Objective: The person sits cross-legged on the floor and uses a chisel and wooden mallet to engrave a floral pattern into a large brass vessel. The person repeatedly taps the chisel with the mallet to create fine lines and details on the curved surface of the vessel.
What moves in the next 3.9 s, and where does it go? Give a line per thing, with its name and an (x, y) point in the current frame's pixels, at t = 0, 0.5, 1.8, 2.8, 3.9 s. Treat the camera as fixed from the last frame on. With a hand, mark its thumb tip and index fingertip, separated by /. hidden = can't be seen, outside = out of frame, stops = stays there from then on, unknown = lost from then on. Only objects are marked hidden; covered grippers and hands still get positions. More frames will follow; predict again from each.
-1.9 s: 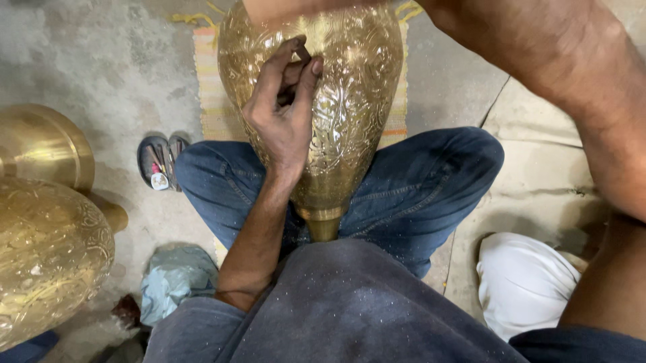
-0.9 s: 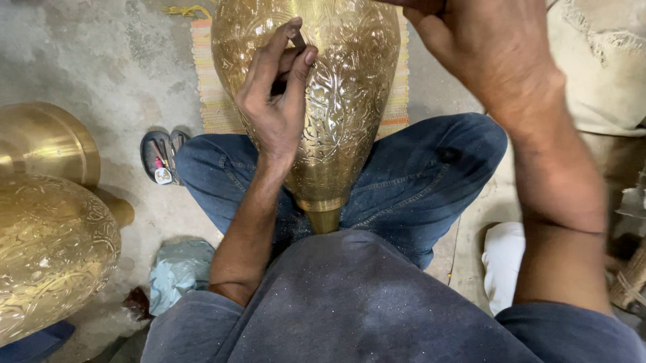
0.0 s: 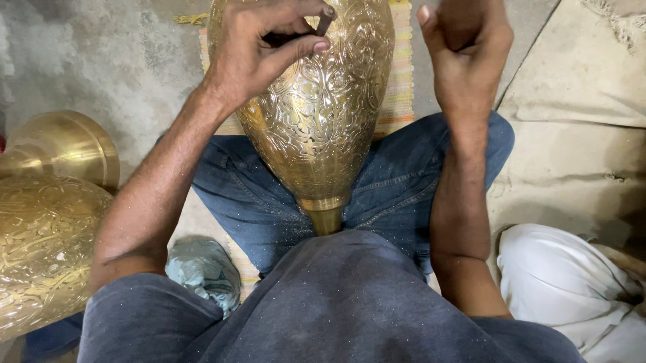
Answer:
small metal chisel: (325, 22) (323, 26) (329, 25) (332, 25) (283, 39)
wooden mallet: (460, 22) (386, 22) (391, 25) (394, 27) (407, 69)
left hand: (321, 47)/(321, 16) (318, 49)/(322, 14) (324, 48)/(319, 26) (324, 46)/(329, 13) (297, 52)/(276, 25)
right hand: (427, 26)/(447, 11) (418, 35)/(432, 15) (428, 52)/(434, 24) (429, 46)/(436, 38) (412, 98)/(422, 85)

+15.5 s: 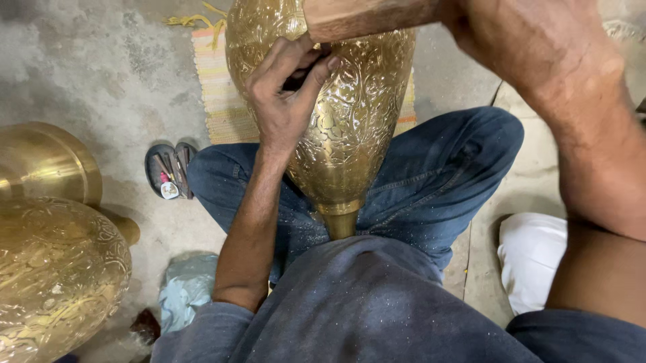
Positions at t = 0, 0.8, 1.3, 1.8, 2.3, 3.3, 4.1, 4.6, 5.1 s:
small metal chisel: (325, 48) (255, 78) (225, 91) (303, 45) (339, 42) (341, 37) stops
wooden mallet: hidden (443, 5) (430, 9) (443, 15) (402, 23) (406, 14) (406, 16) (466, 13) (445, 17)
large engraved brass vase: (328, 101) (322, 87) (318, 90) (329, 103) stops
left hand: (330, 60)/(318, 35) (245, 77)/(249, 62) (227, 81)/(234, 81) (304, 53)/(294, 34) (339, 58)/(337, 26) (342, 57)/(337, 24) (344, 55)/(343, 25) (345, 56)/(340, 21) (342, 56)/(338, 23)

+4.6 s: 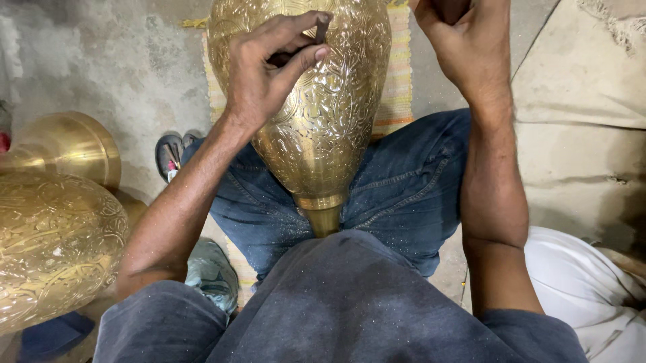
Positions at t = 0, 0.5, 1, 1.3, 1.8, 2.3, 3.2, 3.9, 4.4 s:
wooden mallet: (451, 10) (430, 15) (413, 11) (378, 25) (381, 22) (383, 24) (391, 12) (380, 16) (385, 14)
right hand: (425, 5)/(441, 19) (432, 19)/(445, 21) (419, 15)/(436, 8) (419, 34)/(419, 19) (426, 36)/(422, 20) (419, 38)/(420, 17) (414, 24)/(424, 11) (418, 32)/(416, 9) (423, 19)/(426, 15)

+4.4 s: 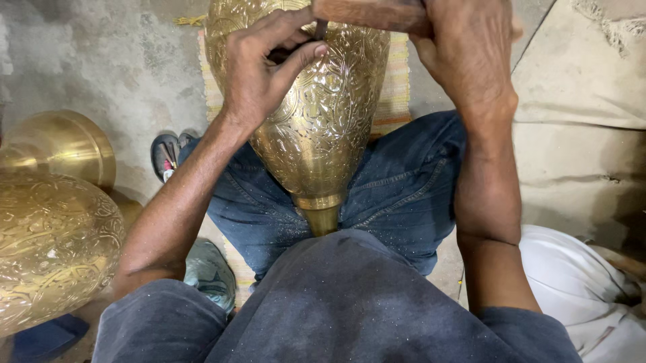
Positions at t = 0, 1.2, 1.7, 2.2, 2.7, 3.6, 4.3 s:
wooden mallet: (384, 13) hidden (429, 14) (426, 14) (430, 11) (379, 18) (397, 24)

